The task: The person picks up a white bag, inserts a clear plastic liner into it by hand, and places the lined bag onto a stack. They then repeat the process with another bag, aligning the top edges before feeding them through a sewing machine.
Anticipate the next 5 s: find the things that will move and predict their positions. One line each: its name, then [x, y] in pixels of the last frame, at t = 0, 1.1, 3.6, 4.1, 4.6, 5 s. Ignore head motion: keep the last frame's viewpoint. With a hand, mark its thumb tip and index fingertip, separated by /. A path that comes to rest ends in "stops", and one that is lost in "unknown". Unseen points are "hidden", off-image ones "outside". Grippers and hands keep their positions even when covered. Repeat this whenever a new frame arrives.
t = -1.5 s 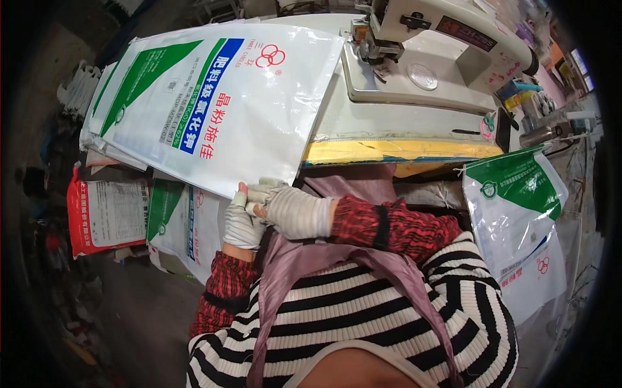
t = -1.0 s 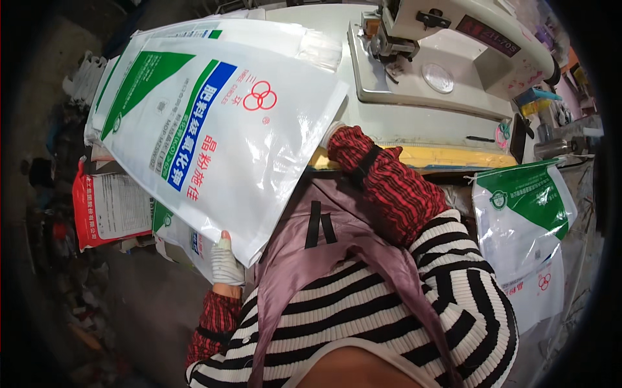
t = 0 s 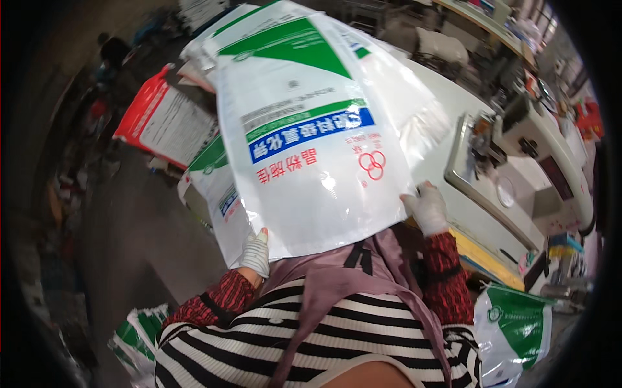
white printed fertilizer bag: [301, 136] [265, 187] [266, 142] stops
stack of white bags with liners: [389, 82] [389, 82] [310, 81] [308, 80] [295, 55] [304, 51]
white printed fertilizer bag: hidden [331, 96] [327, 86] [328, 84] hidden hidden
left hand: [263, 230]/[264, 229] [265, 251]/[253, 252] [306, 125]/[308, 125] [308, 112]/[325, 116] [275, 101]/[253, 82] [289, 110]/[278, 98]
right hand: [408, 196]/[418, 192] [324, 206]/[326, 202] [333, 125]/[344, 119] outside/[369, 13] [302, 55]/[311, 67] [342, 46]/[355, 33]

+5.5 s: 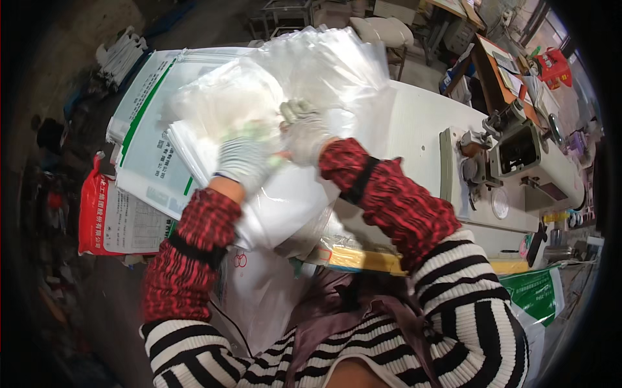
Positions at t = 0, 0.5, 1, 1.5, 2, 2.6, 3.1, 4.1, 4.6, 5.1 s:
stack of white bags with liners: [248, 141] [253, 143] [251, 147] [261, 152] [263, 144] [265, 147] [263, 142] [251, 143] [249, 143] [243, 150]
left hand: [274, 157]/[251, 131] [276, 153]/[257, 107] [294, 205]/[295, 176] [294, 150]/[291, 131] [270, 153]/[262, 149] [304, 164]/[291, 149] [297, 157]/[294, 150] [302, 160]/[297, 151] [280, 128]/[273, 116] [270, 133]/[269, 120]
right hand: [280, 144]/[283, 109] [294, 137]/[291, 127] [297, 159]/[299, 139] [312, 155]/[311, 135] [307, 150]/[302, 139] [309, 116]/[316, 106] [298, 118]/[300, 108] [276, 111]/[279, 98] [273, 109]/[272, 91] [283, 111]/[275, 105]

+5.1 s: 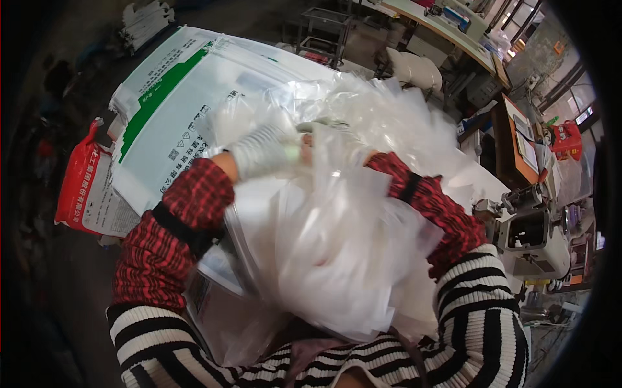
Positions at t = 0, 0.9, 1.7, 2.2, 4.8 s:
stack of white bags with liners: [267, 165] [281, 162] [286, 220] [331, 251] [448, 334]
white printed fertilizer bag: hidden hidden hidden [330, 220] [402, 294]
left hand: [304, 157]/[305, 140] [279, 129]/[280, 122] [166, 235]/[167, 228] [217, 225]/[217, 224] [306, 344]/[298, 336]
right hand: [321, 135]/[312, 124] [310, 116]/[302, 104] [404, 144]/[396, 140] [430, 298]/[429, 286] [487, 266]/[502, 261]

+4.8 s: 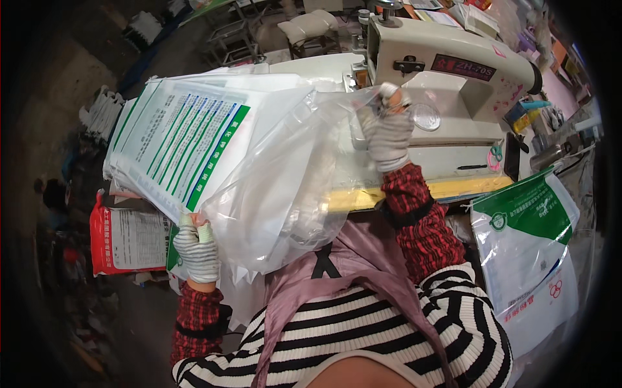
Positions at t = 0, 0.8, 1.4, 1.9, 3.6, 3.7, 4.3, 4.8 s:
white printed fertilizer bag: [219, 145] [207, 165] [194, 200] [180, 196] [286, 157] [281, 152] [288, 118] [289, 125]
left hand: [199, 218]/[200, 220] [208, 279]/[202, 264] [269, 237]/[259, 224] [183, 265]/[173, 255] [367, 123]/[356, 120] [365, 120]/[354, 118] [311, 188]/[303, 181] [336, 221]/[334, 212]
right hand: [356, 104]/[373, 91] [306, 92]/[307, 81] [286, 178]/[282, 178] [306, 198]/[294, 189] [406, 255]/[405, 225] [405, 249]/[402, 220] [360, 152]/[365, 124] [369, 159]/[368, 130]

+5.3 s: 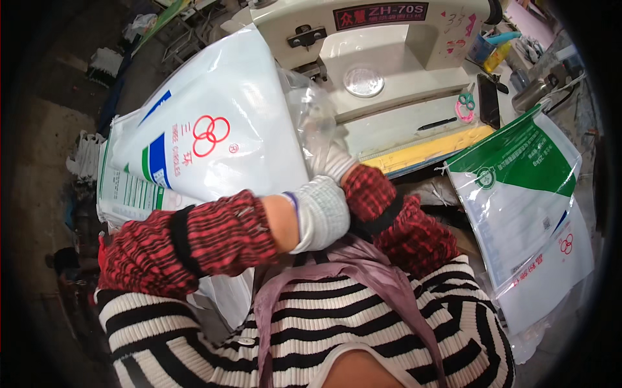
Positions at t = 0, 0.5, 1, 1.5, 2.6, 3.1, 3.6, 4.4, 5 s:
white printed fertilizer bag: [209, 131] [207, 107] [209, 112] [219, 102] [239, 152] [220, 137] [214, 142] [215, 143] [203, 139]
left hand: [317, 229]/[314, 219] [242, 142]/[236, 120] [294, 195]/[295, 183] [265, 163]/[264, 155] [275, 142]/[276, 133] [282, 168]/[283, 174] [271, 192]/[258, 178] [297, 159]/[292, 158] [286, 129]/[273, 113]
right hand: [285, 154]/[291, 142] [293, 129]/[295, 110] [287, 149]/[290, 151] [296, 131]/[296, 118] [307, 163]/[303, 144] [298, 155]/[300, 131] [297, 194]/[296, 188] [305, 197]/[300, 178] [311, 165]/[306, 167]

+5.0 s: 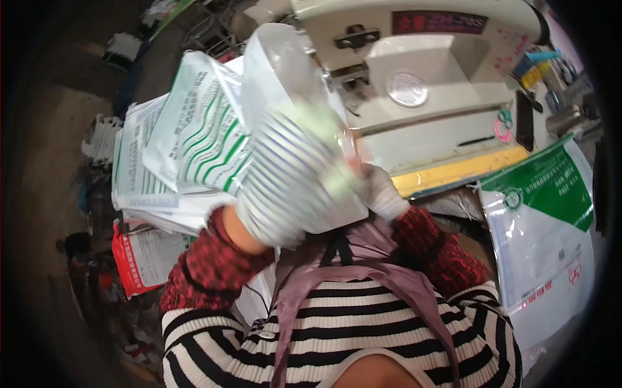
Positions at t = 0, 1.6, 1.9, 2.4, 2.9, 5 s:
white printed fertilizer bag: [238, 131] [200, 154] [199, 167] [193, 192] [199, 210] [232, 270]
left hand: [344, 142]/[329, 119] [196, 204]/[187, 193] [157, 220]/[165, 215] [230, 262]/[243, 254] [230, 288]/[238, 283] [265, 321]/[271, 322]
right hand: [355, 173]/[348, 173] [300, 210]/[302, 200] [293, 266]/[289, 258] [261, 289]/[246, 278] [250, 204]/[243, 196] [261, 236]/[268, 232]

